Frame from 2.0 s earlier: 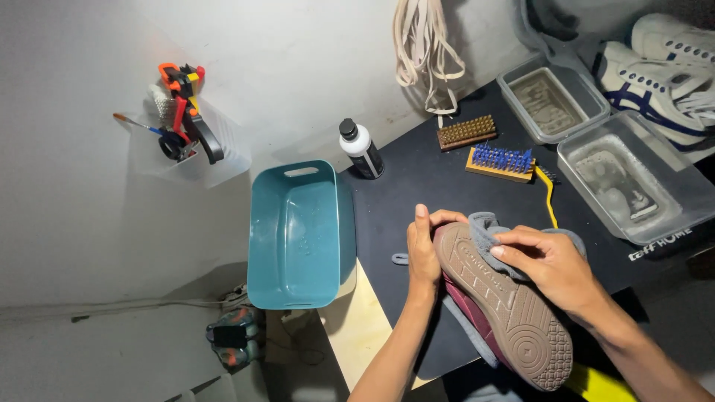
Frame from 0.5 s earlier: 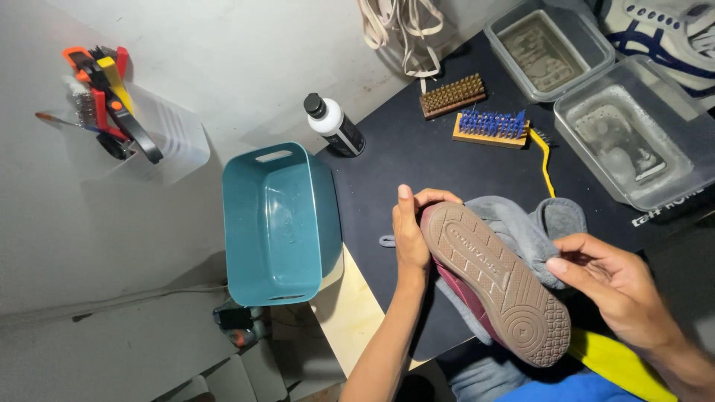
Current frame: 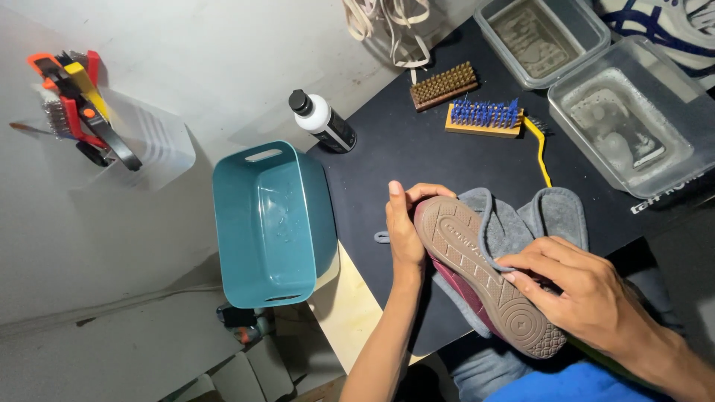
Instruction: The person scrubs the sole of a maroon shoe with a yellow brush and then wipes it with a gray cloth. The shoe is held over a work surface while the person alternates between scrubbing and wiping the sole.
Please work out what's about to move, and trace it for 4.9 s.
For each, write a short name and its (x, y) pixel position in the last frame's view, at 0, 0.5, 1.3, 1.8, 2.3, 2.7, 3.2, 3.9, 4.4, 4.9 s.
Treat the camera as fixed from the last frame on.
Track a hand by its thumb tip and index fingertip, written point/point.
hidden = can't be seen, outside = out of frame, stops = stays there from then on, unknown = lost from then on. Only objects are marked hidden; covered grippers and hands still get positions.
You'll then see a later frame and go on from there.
maroon shoe with brown sole: (485, 277) (478, 277) (484, 277) (484, 277) (486, 278) (486, 276) (485, 274) (487, 275) (480, 267) (474, 264)
left hand: (392, 183)/(453, 201) (391, 183)/(450, 199) (390, 184)/(450, 197) (391, 182)/(451, 197) (391, 182)/(450, 199) (392, 181)/(451, 199) (392, 181)/(452, 198) (393, 179)/(452, 195) (369, 190)/(430, 199) (371, 188)/(431, 196)
right hand: (511, 276)/(498, 263) (516, 295)/(493, 272) (502, 269)/(501, 261) (500, 256)/(503, 269) (501, 274)/(476, 259) (498, 274)/(481, 263) (494, 270)/(482, 261) (505, 249)/(502, 255) (537, 264)/(534, 257) (490, 265)/(482, 250)

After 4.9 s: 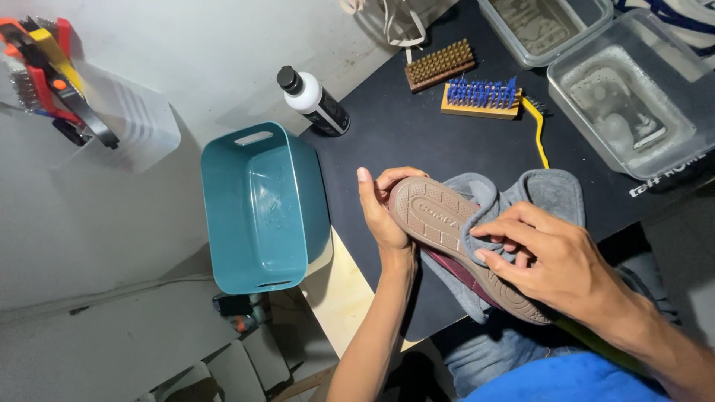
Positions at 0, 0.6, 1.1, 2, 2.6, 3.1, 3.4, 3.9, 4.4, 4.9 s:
maroon shoe with brown sole: (466, 249) (458, 241) (470, 248) (459, 246) (469, 248) (457, 250) (453, 249) (451, 245) (461, 250) (466, 251)
gray cloth: (516, 201) (514, 197) (510, 192) (516, 202) (501, 194) (509, 196) (510, 194) (508, 191) (500, 197) (492, 195)
right hand: (483, 250)/(475, 235) (484, 249)/(475, 245) (489, 225)/(490, 219) (482, 257)/(475, 242) (499, 223)/(496, 217) (473, 249)/(468, 233) (470, 251)/(467, 233) (469, 242)/(462, 234) (474, 241)/(468, 227) (486, 225)/(483, 215)

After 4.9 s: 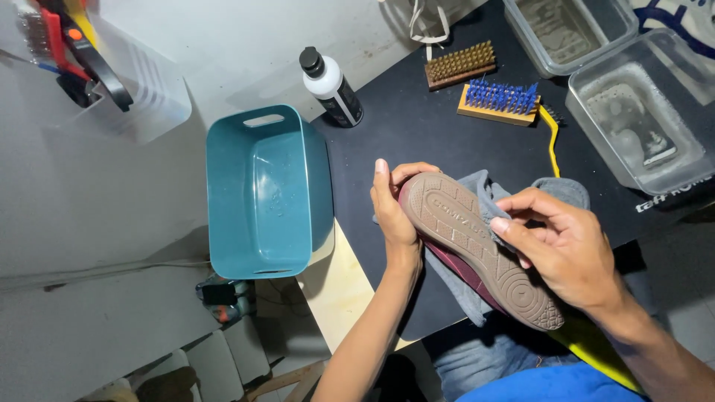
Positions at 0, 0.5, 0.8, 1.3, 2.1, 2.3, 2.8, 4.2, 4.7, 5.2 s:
maroon shoe with brown sole: (476, 250) (464, 251) (459, 249) (450, 247) (464, 249) (472, 251) (482, 251) (452, 254) (442, 250) (443, 251)
gray cloth: (505, 198) (524, 195) (523, 194) (517, 198) (520, 197) (509, 197) (520, 207) (460, 205) (435, 209) (445, 212)
right hand: (496, 227)/(494, 217) (465, 239)/(465, 231) (465, 247)/(466, 232) (466, 245)/(466, 235) (460, 251)/(467, 228) (484, 234)/(477, 226) (544, 231)/(536, 219) (458, 225)/(456, 217) (438, 234)/(437, 229) (437, 239)/(429, 231)

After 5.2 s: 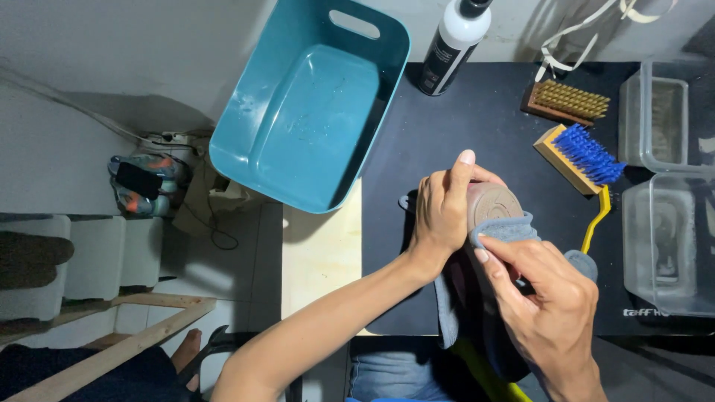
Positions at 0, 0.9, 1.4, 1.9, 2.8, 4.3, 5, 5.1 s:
maroon shoe with brown sole: (485, 268) (494, 278) (497, 275) (491, 268) stops
gray cloth: (512, 232) (549, 280) (554, 278) (544, 278) (546, 282) (546, 274) (548, 285) (548, 282)
left hand: (466, 152)/(504, 197) (473, 153)/(508, 198) (480, 150)/(511, 198) (478, 149)/(509, 198) (479, 152)/(510, 199) (472, 152)/(509, 197) (466, 147)/(508, 195) (467, 146)/(508, 194)
right hand: (486, 254)/(481, 242) (524, 335)/(513, 324) (547, 326)/(545, 321) (496, 321)/(496, 296) (536, 341)/(523, 331) (501, 305)/(509, 309) (496, 347)/(506, 318) (520, 342)/(522, 315)

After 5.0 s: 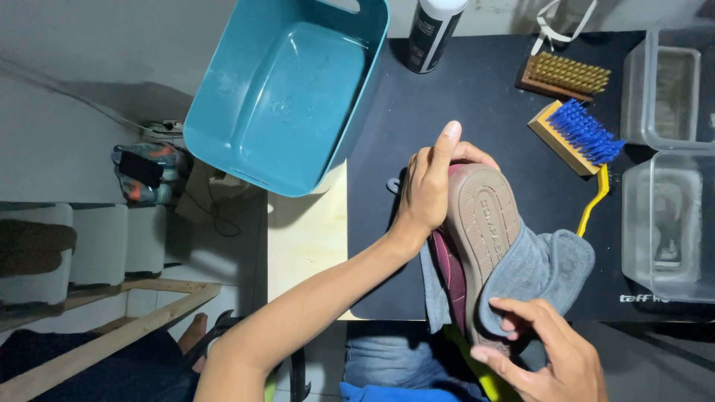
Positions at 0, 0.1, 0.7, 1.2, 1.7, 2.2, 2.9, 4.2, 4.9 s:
gray cloth: (538, 270) (539, 268) (567, 259) (525, 238) (512, 231) (511, 228) (491, 181) (541, 227) (534, 261)
left hand: (449, 124)/(496, 177) (450, 124)/(497, 175) (473, 128)/(505, 188) (476, 130)/(506, 192) (478, 128)/(504, 192) (474, 125)/(504, 189) (467, 126)/(503, 177) (471, 124)/(502, 185) (476, 126)/(502, 189)
right hand: (483, 334)/(494, 305) (507, 328)/(510, 302) (603, 291)/(602, 282) (491, 274)/(497, 256) (503, 265)/(499, 249) (490, 261)/(497, 253) (486, 187)/(495, 181) (546, 234)/(565, 201) (512, 304)/(493, 287)

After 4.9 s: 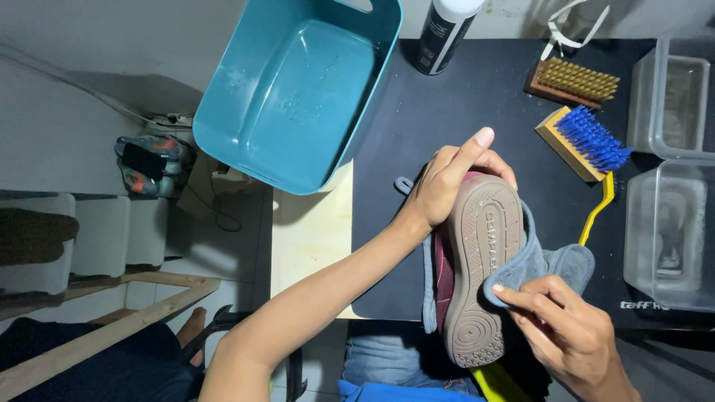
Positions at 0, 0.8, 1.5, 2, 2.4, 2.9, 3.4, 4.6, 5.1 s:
maroon shoe with brown sole: (477, 268) (479, 272) (483, 274) (488, 278) (494, 280) stops
gray cloth: (538, 266) (550, 251) (550, 261) stops
small yellow brush: (601, 205) (601, 205) (606, 200) (639, 217) outside outside (616, 247) (605, 177) (625, 180)
left hand: (486, 130)/(509, 194) (480, 134)/(509, 194) (483, 132)/(512, 193) (476, 139)/(515, 198) (479, 142)/(517, 200) (480, 139)/(519, 197) (494, 140)/(522, 206) (487, 138)/(521, 195) (491, 138)/(522, 196)
right hand: (516, 308)/(497, 291) (568, 257)/(596, 212) (588, 228)/(596, 206) (612, 247)/(616, 222) outside outside (583, 260)/(572, 227) (553, 201)/(538, 193) (553, 198)/(550, 191)

